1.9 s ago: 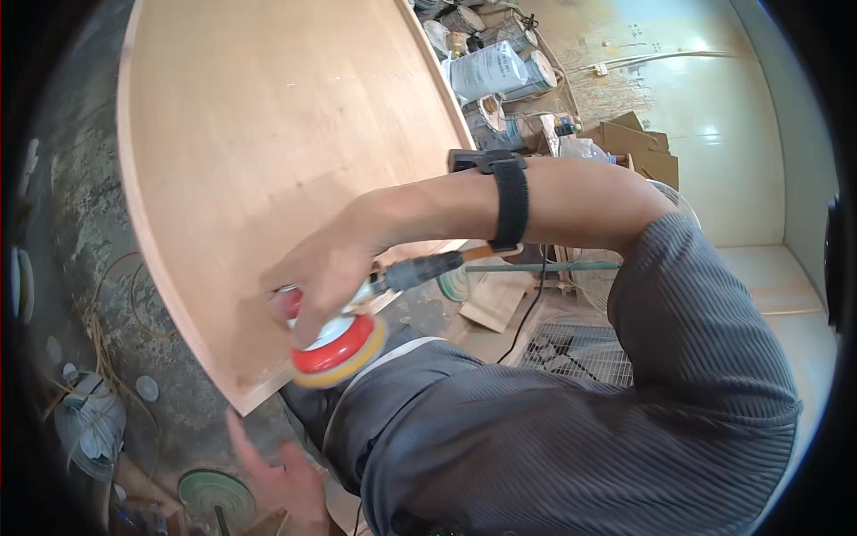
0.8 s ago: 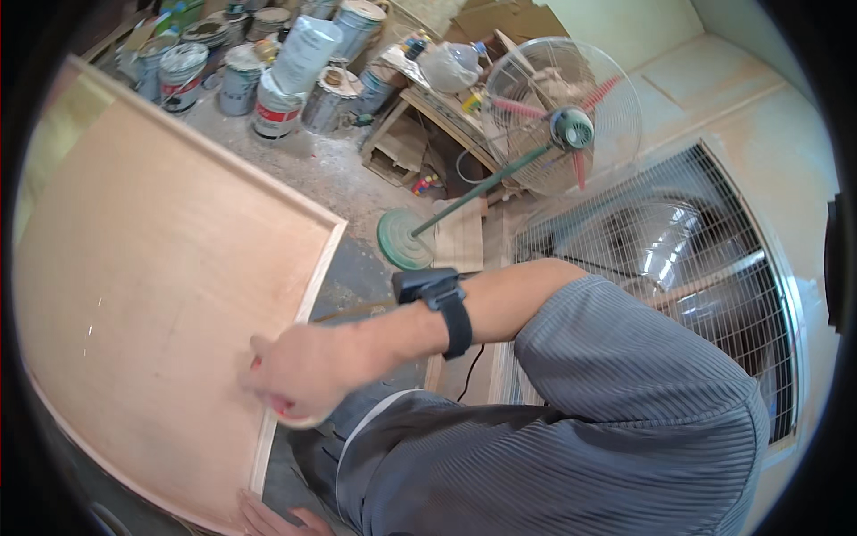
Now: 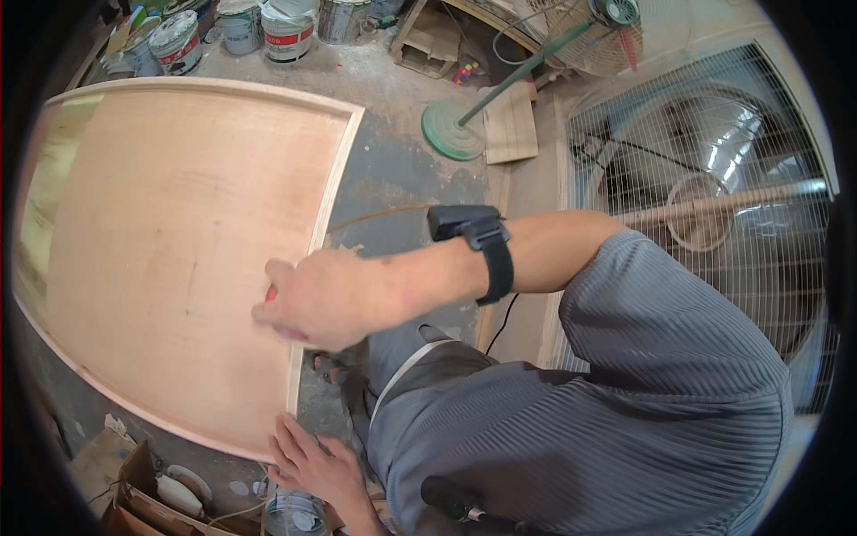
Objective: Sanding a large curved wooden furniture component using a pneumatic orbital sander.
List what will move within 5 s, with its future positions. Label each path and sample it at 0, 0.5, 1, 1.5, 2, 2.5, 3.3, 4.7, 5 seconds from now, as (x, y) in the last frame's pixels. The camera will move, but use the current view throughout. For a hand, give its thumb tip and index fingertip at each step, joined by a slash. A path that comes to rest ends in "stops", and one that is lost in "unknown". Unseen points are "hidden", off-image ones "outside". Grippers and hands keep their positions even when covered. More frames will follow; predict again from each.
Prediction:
red and white pneumatic orbital sander: (284, 303) (285, 352) (337, 114) (343, 201) (338, 199) (337, 201) (335, 230) (303, 408) (306, 407)
left hand: (321, 442)/(282, 419) (197, 397)/(163, 385) (193, 171)/(154, 166) (185, 157)/(151, 148) (181, 160)/(151, 151) (181, 159)/(152, 148) (201, 143)/(172, 141) unknown
right hand: (303, 333)/(289, 317) (292, 397)/(275, 381) (343, 120)/(356, 101) (335, 203)/(359, 190) (329, 208)/(348, 193) (327, 204)/(348, 190) (327, 232)/(346, 216) (294, 413)/(314, 389) (299, 412)/(315, 390)

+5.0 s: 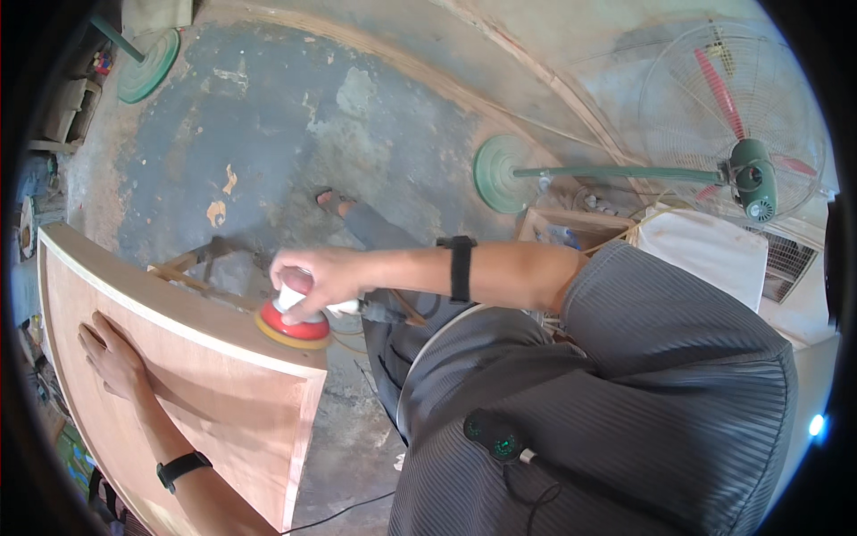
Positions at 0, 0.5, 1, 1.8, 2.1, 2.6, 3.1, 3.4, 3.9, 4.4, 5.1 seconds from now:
red and white pneumatic orbital sander: (293, 312) (290, 321) (145, 263) (50, 254) (69, 213) (61, 230) (76, 268) (88, 247) (127, 251) (145, 267) (203, 302)
right hand: (290, 328)/(282, 290) (294, 338)/(279, 294) (135, 272)/(140, 240) (49, 248)/(35, 240) (55, 215)/(63, 194) (63, 238)/(52, 217) (84, 278)/(63, 255) (88, 254)/(77, 221) (115, 257)/(115, 225) (135, 276)/(135, 242) (201, 323)/(183, 278)

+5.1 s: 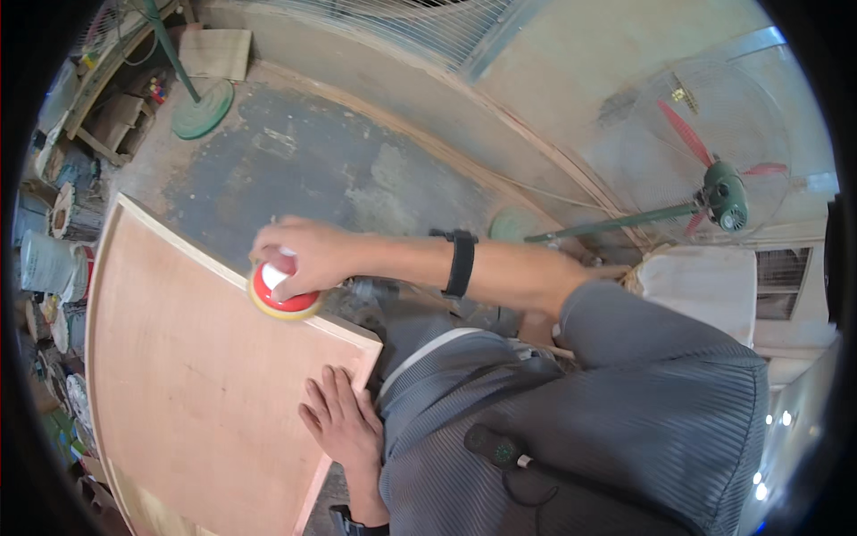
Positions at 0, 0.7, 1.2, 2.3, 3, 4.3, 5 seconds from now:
red and white pneumatic orbital sander: (283, 284) (329, 324) (343, 332) (448, 275) (429, 315) (340, 382) (323, 425)
left hand: (359, 394)/(334, 371) (351, 404)/(339, 392) (347, 401)/(336, 391) (335, 467)/(299, 462) (332, 475)/(296, 473) (300, 530)/(286, 526) (296, 521)/(283, 525)
right hand: (278, 299)/(269, 264) (348, 340)/(324, 311) (363, 347)/(339, 320) (443, 276)/(444, 254) (433, 321)/(410, 272) (328, 393)/(329, 365) (305, 435)/(298, 408)

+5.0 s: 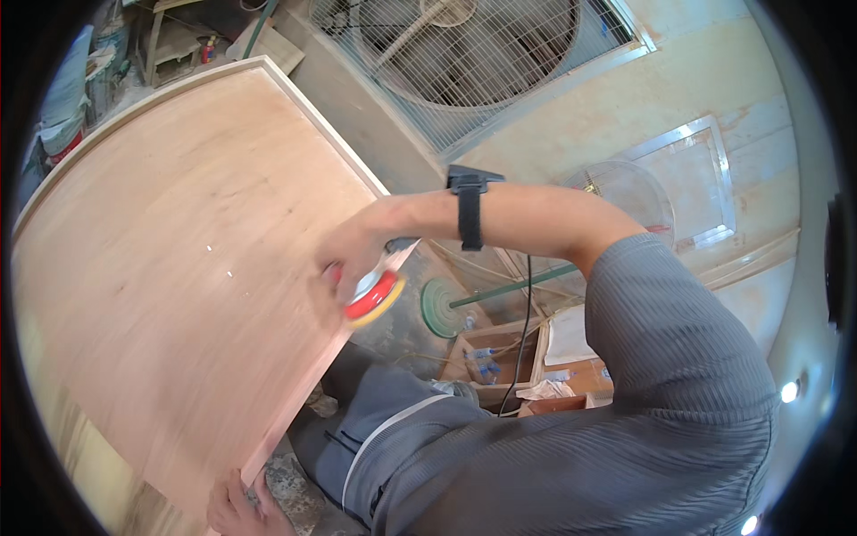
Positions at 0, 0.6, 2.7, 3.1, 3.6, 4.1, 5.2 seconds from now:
red and white pneumatic orbital sander: (367, 289) (348, 298) hidden hidden hidden hidden (260, 330)
left hand: (255, 470)/(234, 472) (235, 497)/(211, 499) unknown
right hand: (346, 296)/(339, 277) (329, 307)/(325, 285) unknown

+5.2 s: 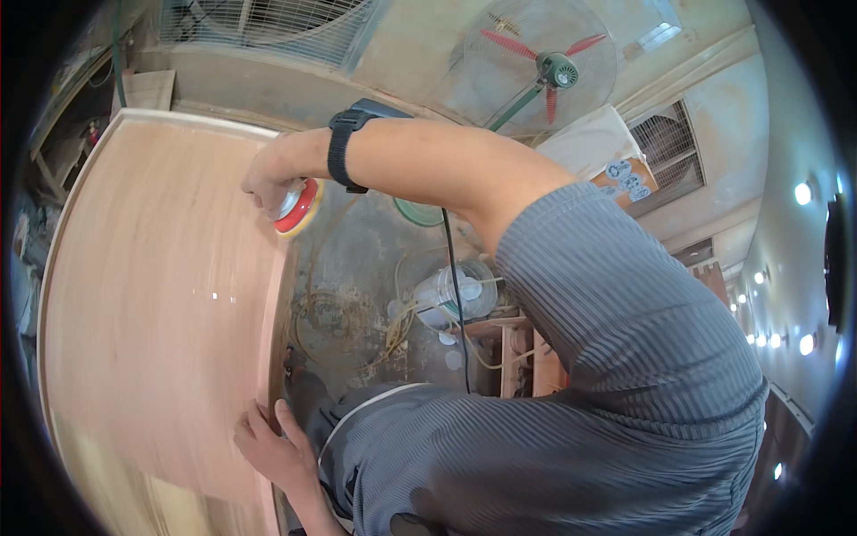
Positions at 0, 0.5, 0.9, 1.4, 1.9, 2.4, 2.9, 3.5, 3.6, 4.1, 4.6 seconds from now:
red and white pneumatic orbital sander: (292, 204) (309, 175) (289, 238) (258, 342) (272, 517) outside outside outside outside (253, 356) (297, 196)
left hand: (275, 408)/(251, 404) (302, 359)/(262, 336) (294, 394)/(255, 374) (282, 527)/(254, 525) outside unknown
right hand: (278, 213)/(265, 199) (294, 182)/(288, 169) (272, 247)/(259, 232) (250, 361)/(221, 336) (269, 535)/(240, 512) outside outside outside outside (246, 348)/(227, 325) (297, 184)/(285, 167)

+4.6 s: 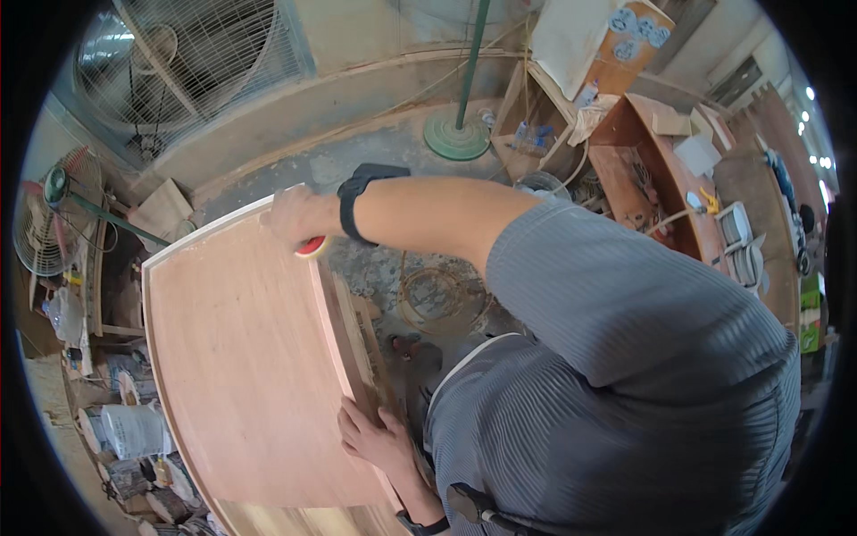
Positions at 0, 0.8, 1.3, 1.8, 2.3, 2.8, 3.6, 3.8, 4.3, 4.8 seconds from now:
red and white pneumatic orbital sander: (309, 243) (367, 378) (430, 234) (451, 235) (409, 232) (401, 219) (356, 208) (354, 186) stops
large arched wooden panel: (254, 415) (254, 415) (286, 457) (295, 445) (275, 395) stops
left hand: (381, 413)/(342, 401) (428, 523)/(436, 523) (387, 492)/(392, 485) (415, 476)/(405, 470) (301, 405)/(301, 408) (279, 240)/(254, 237) (268, 207)/(233, 221) unknown
right hand: (301, 235)/(285, 225) (382, 373)/(341, 370) (433, 235)/(416, 217) (451, 236)/(440, 220) (416, 243)/(404, 212) (400, 219)/(409, 204) (357, 227)/(363, 199) (352, 202)/(360, 183) stops

